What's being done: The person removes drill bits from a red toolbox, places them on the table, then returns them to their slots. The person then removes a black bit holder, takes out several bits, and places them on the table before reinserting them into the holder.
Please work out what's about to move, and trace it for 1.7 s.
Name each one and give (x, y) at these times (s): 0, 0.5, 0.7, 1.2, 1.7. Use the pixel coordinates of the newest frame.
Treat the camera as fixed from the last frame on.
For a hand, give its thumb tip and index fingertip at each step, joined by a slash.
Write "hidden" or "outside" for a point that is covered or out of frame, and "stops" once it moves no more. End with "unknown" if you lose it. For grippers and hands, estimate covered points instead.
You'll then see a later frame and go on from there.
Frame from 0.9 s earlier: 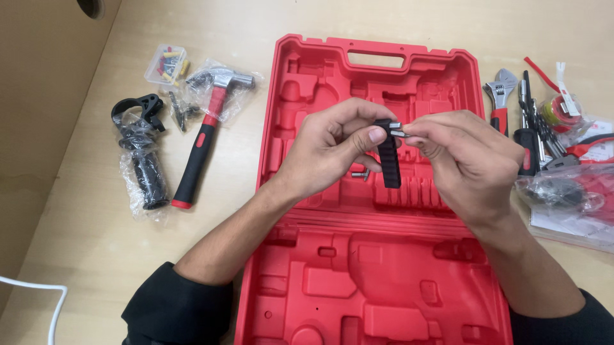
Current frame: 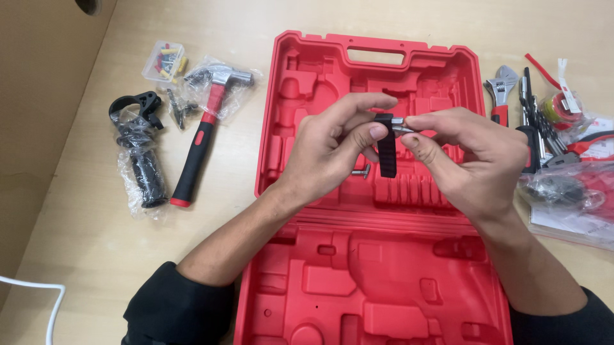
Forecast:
black bit holder: (386, 146) (384, 147) (385, 148) (384, 152) (360, 126)
silver screwdriver bit: (404, 130) (399, 132) (398, 133) (399, 137) (368, 104)
left hand: (381, 128)/(389, 105) (382, 131)/(386, 117) (381, 131)/(386, 118) (384, 134)/(387, 123) (358, 106)/(361, 97)
right hand: (408, 131)/(414, 118) (408, 133)/(414, 132) (404, 135)/(409, 128) (403, 141)/(403, 130) (378, 148)/(379, 137)

